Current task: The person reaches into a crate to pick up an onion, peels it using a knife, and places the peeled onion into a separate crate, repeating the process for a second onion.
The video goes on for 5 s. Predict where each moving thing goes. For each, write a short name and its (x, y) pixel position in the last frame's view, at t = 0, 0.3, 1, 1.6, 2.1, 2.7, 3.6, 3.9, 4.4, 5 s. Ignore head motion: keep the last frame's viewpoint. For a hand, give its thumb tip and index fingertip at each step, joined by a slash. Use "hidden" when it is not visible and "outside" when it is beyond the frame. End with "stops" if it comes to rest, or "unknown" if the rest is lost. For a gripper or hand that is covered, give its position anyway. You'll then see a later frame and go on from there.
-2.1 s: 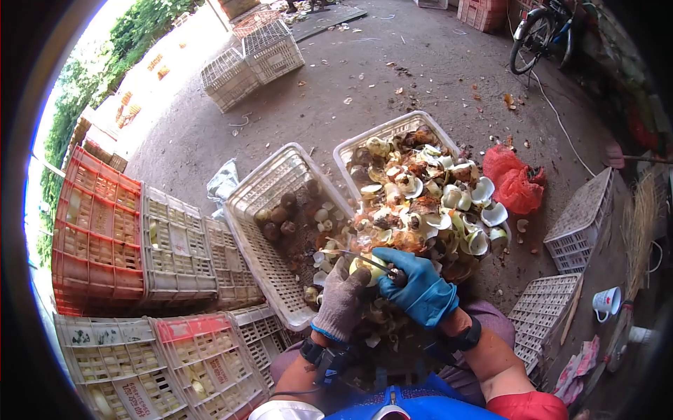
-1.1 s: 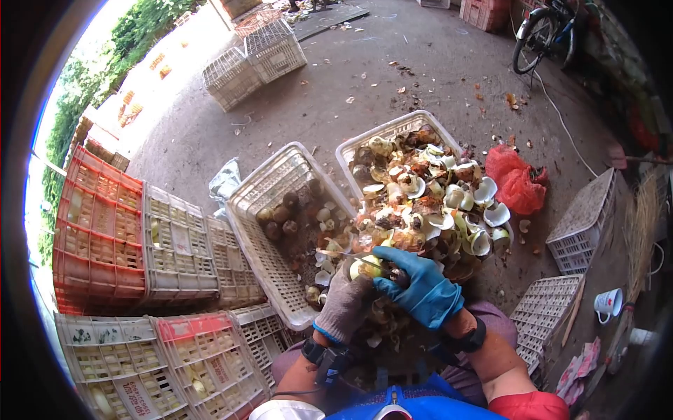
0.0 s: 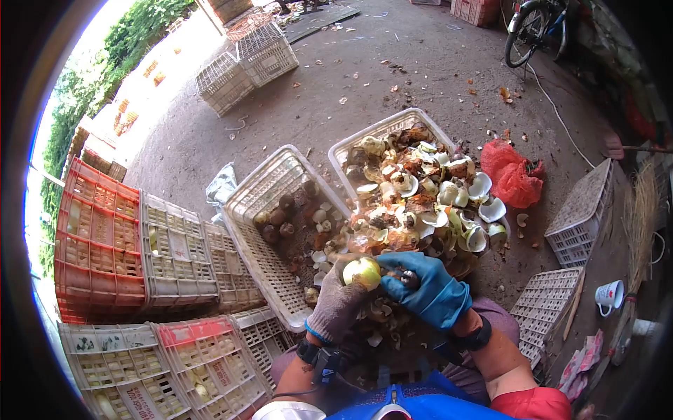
curved peeling knife: (389, 273) (387, 281) (391, 277) (392, 268) (393, 250) (408, 255) (399, 237) (372, 279) (401, 277) (422, 258)
yellowish onion: (362, 274) (368, 275) (344, 266) (351, 264) (361, 269) (343, 262) hidden hidden hidden hidden
left hand: (372, 281)/(368, 260) (384, 286)/(371, 261) (357, 275)/(343, 250) (372, 275)/(347, 246) (386, 289)/(358, 252) (312, 266)/(352, 247) (58, 260)/(61, 237) (237, 270)/(241, 246) (379, 315)/(380, 305) (310, 254)/(310, 247)
right hand: (386, 282)/(382, 258) (391, 284)/(390, 268) (405, 275)/(396, 250) (391, 277)/(392, 257) (379, 270)/(379, 247) (400, 263)/(404, 231) (374, 269)/(371, 263) (367, 317)/(359, 311) (389, 304)/(383, 301) (400, 276)/(402, 268)

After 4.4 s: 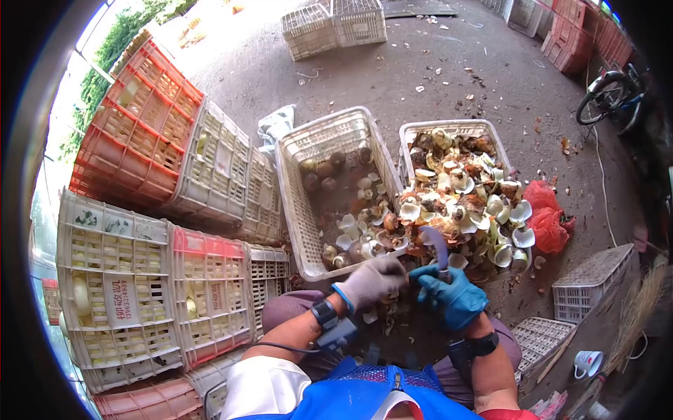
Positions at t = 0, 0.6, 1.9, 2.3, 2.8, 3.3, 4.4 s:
curved peeling knife: (442, 257) (461, 249) (441, 239) (439, 250) (430, 256) (426, 260) (437, 245)
round white onion: hidden hidden (365, 175) (407, 237) (401, 233) (398, 243) (403, 233)
left hand: (405, 287)/(408, 279) (348, 213)/(350, 207) (371, 185)/(367, 164) (416, 255)/(408, 219) (412, 254)/(401, 217) (414, 257)/(405, 230) (418, 257)/(403, 214)
right hand: (423, 278)/(416, 275) (438, 257)/(439, 253) (428, 249)/(430, 237) (442, 257)/(447, 235) (438, 264)/(438, 235) (442, 265)/(438, 238) (432, 258)/(430, 253)

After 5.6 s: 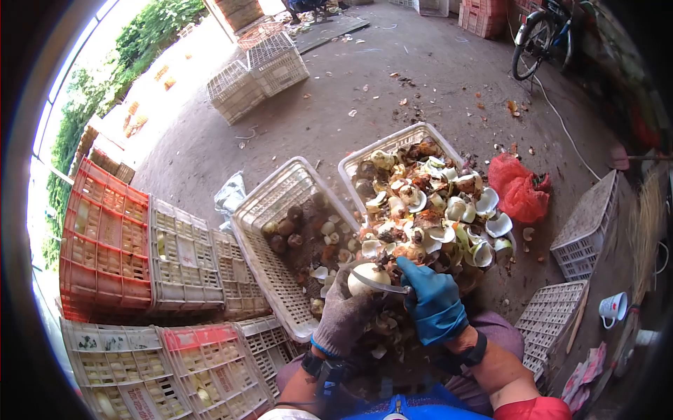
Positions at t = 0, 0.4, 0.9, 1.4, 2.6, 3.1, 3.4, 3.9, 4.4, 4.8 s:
curved peeling knife: (389, 288) (392, 294) (416, 265) (397, 294) (412, 276) (424, 257) (405, 273) (437, 248) (416, 252) (404, 277)
round white onion: (368, 280) (377, 288) (369, 288) (352, 291) (362, 295) (382, 289) (369, 287) (376, 289) (370, 281) (382, 283)
left hand: (377, 288)/(365, 263) (387, 302)/(378, 270) (381, 302)/(367, 270) (367, 306)/(349, 270) (374, 307)/(359, 272) (384, 311)/(354, 257) (381, 302)/(370, 274) (376, 305)/(374, 271) (381, 293)/(372, 268) (388, 298)/(378, 268)
right hand: (407, 285)/(402, 258) (418, 285)/(412, 258) (418, 276)/(421, 256) (399, 301)/(391, 282) (409, 294)/(406, 284) (398, 278)/(398, 289) (378, 291)/(382, 274) (404, 266)/(399, 259) (404, 270)/(413, 246) (390, 294)/(394, 266)

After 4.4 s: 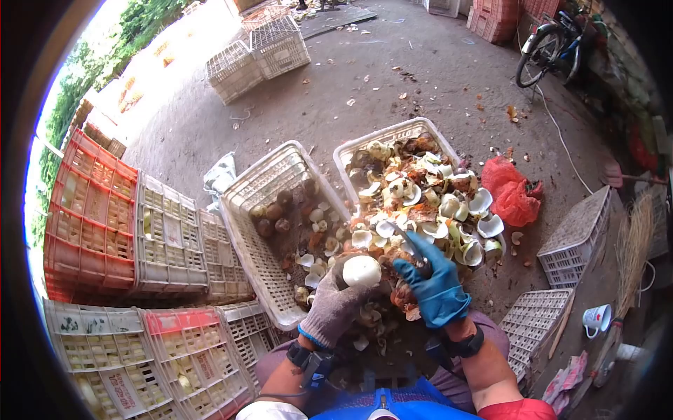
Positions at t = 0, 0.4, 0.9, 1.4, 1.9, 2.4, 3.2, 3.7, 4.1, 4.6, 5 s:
curved peeling knife: (410, 246) (396, 270) (390, 274) (391, 269) (392, 273) (384, 285) (399, 267) (397, 280) (402, 282) (419, 274) (417, 272)
round white onion: (362, 272) (373, 275) (373, 280) (370, 283) (366, 282) (361, 284) (283, 271) hidden hidden hidden hidden
left hand: (373, 284)/(364, 258) (379, 290)/(369, 259) (380, 289)/(377, 273) (380, 292)/(374, 272) (381, 292)/(373, 272) (374, 293)/(367, 270) (254, 260)/(278, 256) (86, 254)/(88, 245) (286, 262)/(285, 260) (334, 262)/(329, 256) (338, 264)/(322, 253)
right hand: (397, 263)/(407, 239) (382, 286)/(387, 258) (394, 287)/(390, 264) (391, 286)/(387, 264) (392, 282)/(392, 264) (380, 294)/(378, 265) (381, 293)/(381, 277) (387, 305)/(390, 298) (393, 301)/(392, 291) (397, 287)/(401, 275) (395, 281)/(400, 270)

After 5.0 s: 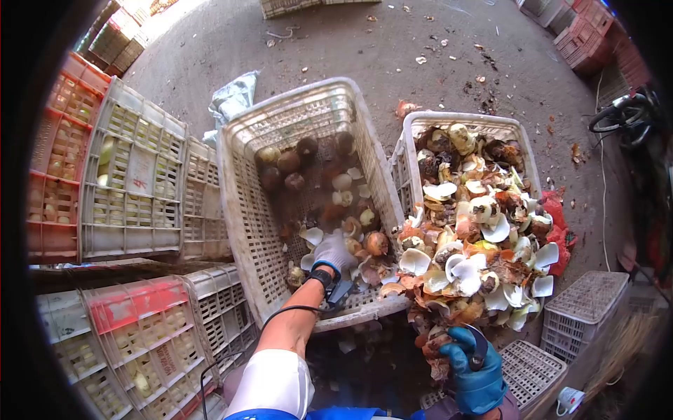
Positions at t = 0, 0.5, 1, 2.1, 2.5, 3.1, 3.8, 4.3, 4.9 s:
curved peeling knife: (480, 346) (477, 348) (525, 336) (479, 347) (433, 377) (433, 373) (438, 356) (476, 332) (471, 353)
orange-skinned onion: hidden (345, 249) (466, 370) (417, 359) (417, 355) (419, 361) (428, 378) (434, 363) (416, 354)
left hand: (354, 258)/(337, 236) (286, 242)/(346, 216) (447, 418)/(462, 349) (437, 386)/(418, 323) (437, 383)/(414, 321) (436, 385)/(421, 330) (446, 395)/(427, 345) (444, 387)/(432, 334) (376, 351)/(434, 331)
right hand: (450, 351)/(456, 332) (452, 365)/(455, 342) (481, 367)/(484, 329) (478, 346)/(498, 318) (463, 371)/(478, 343) (467, 365)/(477, 341) (451, 360)/(480, 330) (440, 372)/(433, 353) (465, 361)/(476, 337)

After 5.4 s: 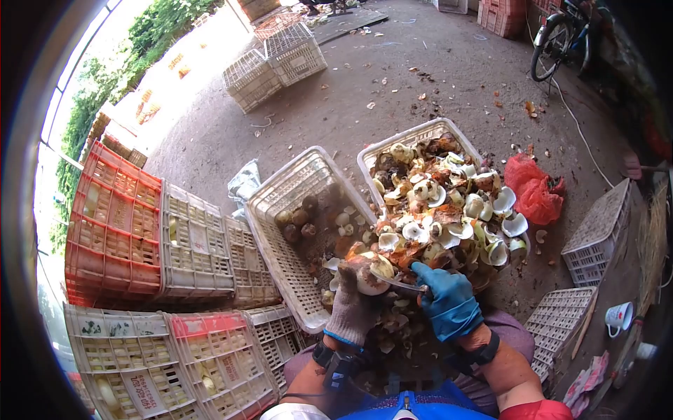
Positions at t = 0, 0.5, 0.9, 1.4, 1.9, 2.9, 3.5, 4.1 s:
curved peeling knife: (403, 285) (409, 280) (411, 282) (422, 272) (447, 255) (419, 287) (425, 285) (417, 285)
orange-skinned onion: (372, 275) (377, 276) (378, 287) (385, 281) (400, 293) (379, 278) (371, 275) (382, 281)
left hand: (337, 266)/(379, 256) (372, 277)/(379, 261) (362, 288)/(382, 270) (382, 288)/(386, 266) (409, 301)/(405, 275) (394, 291)/(370, 258) (387, 284)/(372, 258) (395, 287)/(388, 267)
right hand: (426, 290)/(416, 264) (431, 286)/(425, 265) (434, 282)/(429, 257) (413, 284)/(413, 269) (435, 265)/(438, 256) (420, 295)/(418, 271) (437, 297)/(435, 267) (429, 290)/(424, 262)

